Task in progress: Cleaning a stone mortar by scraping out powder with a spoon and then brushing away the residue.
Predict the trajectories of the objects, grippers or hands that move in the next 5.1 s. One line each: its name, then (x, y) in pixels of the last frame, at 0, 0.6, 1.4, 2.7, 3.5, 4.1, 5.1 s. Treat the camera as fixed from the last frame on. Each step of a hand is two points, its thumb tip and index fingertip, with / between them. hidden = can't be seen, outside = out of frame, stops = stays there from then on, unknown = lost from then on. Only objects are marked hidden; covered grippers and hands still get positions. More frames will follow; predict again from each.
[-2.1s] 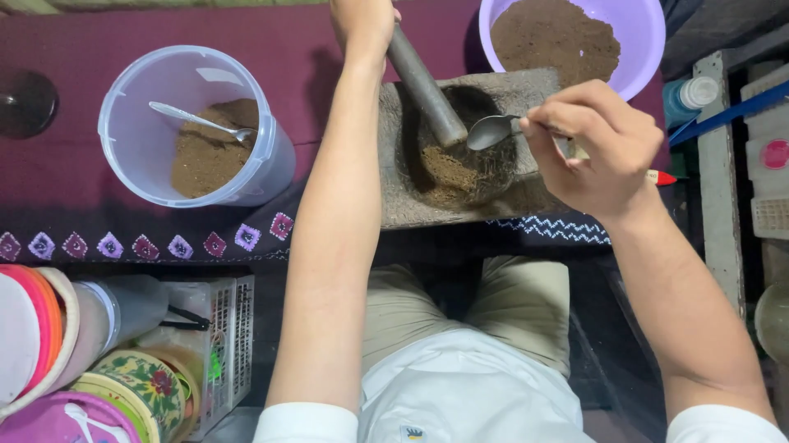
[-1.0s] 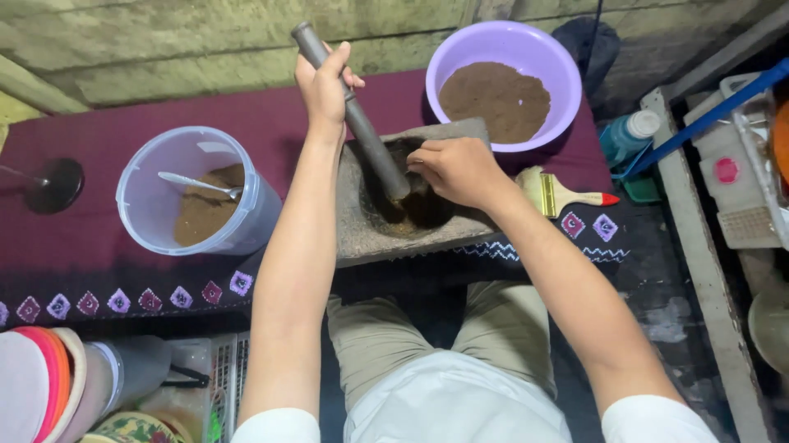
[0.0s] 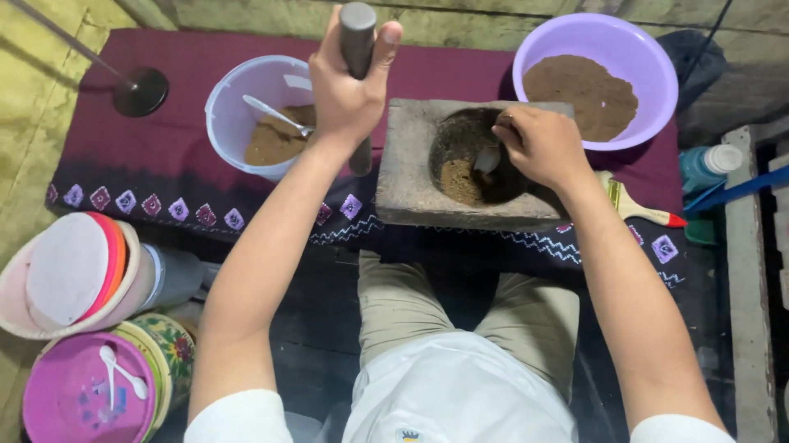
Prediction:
dark cylindrical pestle: (359, 98) (366, 126) hidden (379, 141) stops
metal spoon: (494, 150) (492, 151) (493, 136) (484, 171) (495, 174) (496, 154) (501, 173)
left hand: (392, 37)/(376, 49) (389, 52)/(373, 71) (401, 77)/(386, 82) (451, 112)/(430, 99) (456, 125)/(428, 122) (457, 119)/(429, 118) (457, 111)/(430, 113)
right hand: (497, 129)/(504, 131) (496, 137)/(496, 134) (497, 132)/(491, 128) (499, 169)/(487, 168) (504, 171)/(501, 173) (504, 154)/(501, 156) (509, 170)/(508, 169)

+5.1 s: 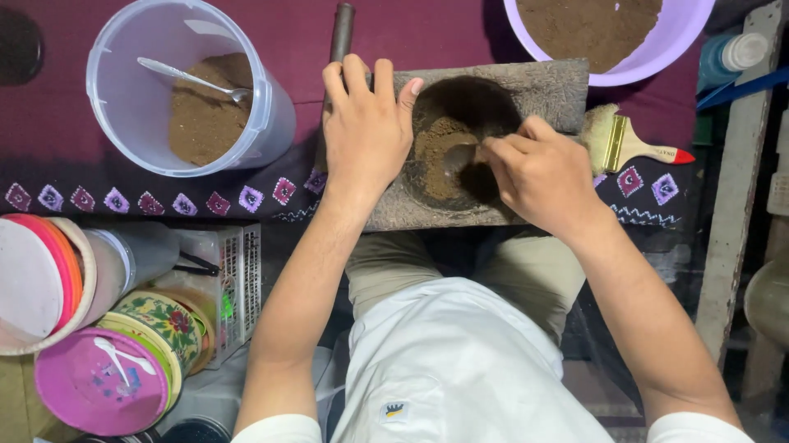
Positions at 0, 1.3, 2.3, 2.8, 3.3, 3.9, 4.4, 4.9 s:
metal spoon: (481, 153) (494, 146) (468, 130) (471, 139) (476, 124) (468, 128) (523, 128) outside
right hand: (490, 149)/(489, 146) (495, 146)/(498, 144) (485, 127)/(472, 131) (479, 141)/(476, 145) (487, 125)/(483, 132) (485, 128)/(482, 133) (536, 107)/(534, 122) outside

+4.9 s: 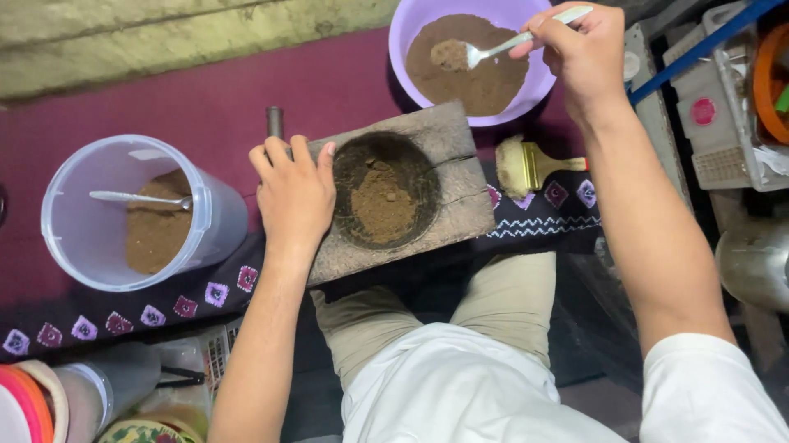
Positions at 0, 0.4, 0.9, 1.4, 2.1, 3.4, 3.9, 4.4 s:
metal spoon: (510, 44) (535, 23) (415, 155) (405, 191) (471, 107) (384, 177) (398, 194) (405, 200)
right hand: (530, 24)/(521, 33) (544, 39)/(536, 27) (433, 159)/(428, 160) (407, 194)/(414, 191) (486, 89)/(479, 92) (399, 177)/(400, 177) (404, 191)/(414, 191) (409, 182)/(408, 193)

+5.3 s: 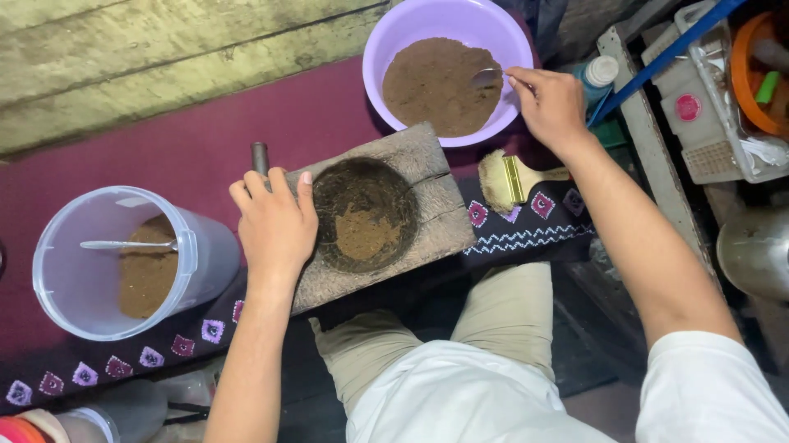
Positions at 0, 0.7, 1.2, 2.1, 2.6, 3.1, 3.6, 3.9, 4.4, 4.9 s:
metal spoon: (503, 74) (359, 223) (381, 214) (401, 173) (503, 27) (351, 207) (358, 208) (385, 232) (408, 193) (500, 56)
left hand: (305, 176)/(280, 180) (304, 179)/(284, 188) (304, 181)/(282, 188) (304, 187)/(280, 195) (304, 189)/(277, 196) (304, 188)/(281, 196) (304, 189)/(279, 192) (303, 190)/(282, 193) (307, 186)/(281, 191) (306, 180)/(280, 185)
right hand: (517, 75)/(511, 68) (382, 219)/(364, 216) (396, 219)/(397, 220) (416, 152)/(408, 160) (518, 35)/(512, 27) (368, 215)/(361, 213) (372, 217)/(371, 214) (394, 237)/(408, 236) (417, 173)/(412, 183) (519, 47)/(508, 52)

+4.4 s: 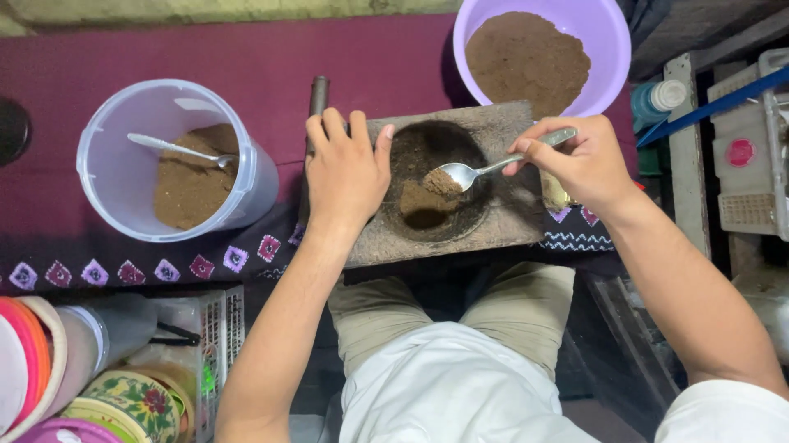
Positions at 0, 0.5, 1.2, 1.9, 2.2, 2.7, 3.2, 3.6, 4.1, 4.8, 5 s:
metal spoon: (501, 164) (623, 44) (471, 145) (440, 209) (450, 218) (581, 131) (623, 41) (540, 114) (434, 151) (450, 206) (461, 217)
right hand: (517, 144)/(508, 154) (647, 39)/(633, 42) (487, 166)/(488, 165) (449, 224)/(460, 226) (456, 209)/(460, 229) (612, 111)/(600, 120) (635, 57)/(629, 45) (566, 124)/(551, 111) (455, 166)/(444, 163) (471, 219)/(475, 220) (476, 211)/(476, 219)

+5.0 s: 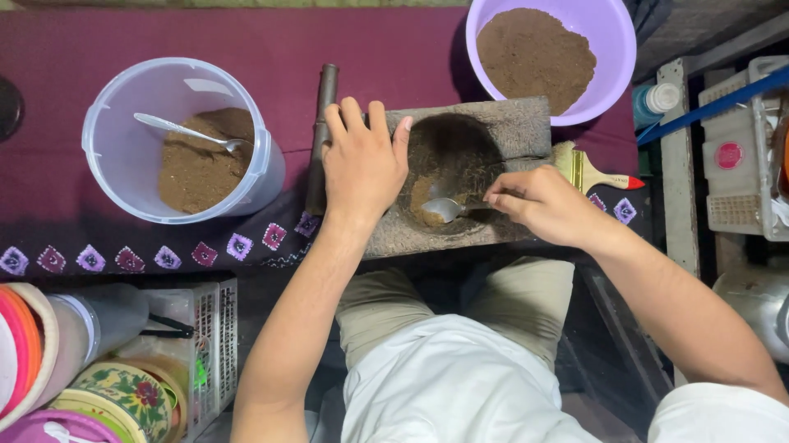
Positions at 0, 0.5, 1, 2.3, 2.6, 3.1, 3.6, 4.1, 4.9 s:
metal spoon: (478, 207) (577, 94) (640, 16) (461, 149) (458, 195) (487, 205) (654, 14) (479, 153) (456, 153)
right hand: (495, 200)/(493, 209) (613, 80)/(601, 83) (650, 38)/(649, 31) (495, 184)/(470, 166) (491, 221)/(487, 211) (518, 192)/(504, 204) (687, 31)/(672, 32) (522, 169)/(491, 148) (498, 182)/(469, 160)

